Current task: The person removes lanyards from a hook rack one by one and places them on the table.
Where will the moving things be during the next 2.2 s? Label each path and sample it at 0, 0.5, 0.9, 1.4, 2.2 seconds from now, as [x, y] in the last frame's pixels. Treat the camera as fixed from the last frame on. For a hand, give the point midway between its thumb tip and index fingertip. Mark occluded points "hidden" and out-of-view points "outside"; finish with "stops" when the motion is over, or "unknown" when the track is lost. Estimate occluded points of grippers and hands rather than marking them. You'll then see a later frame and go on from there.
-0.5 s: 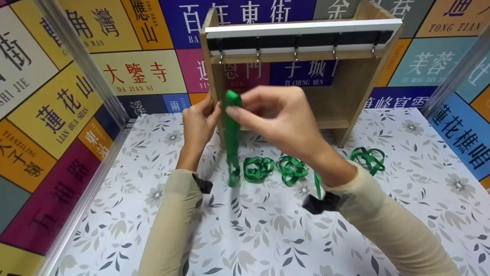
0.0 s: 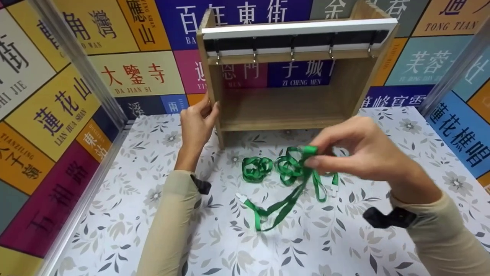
green lanyard: [288, 201] [302, 180] [269, 193] [270, 212] [273, 204]
right hand: [314, 160] [333, 135] [276, 190] [278, 200] [280, 184]

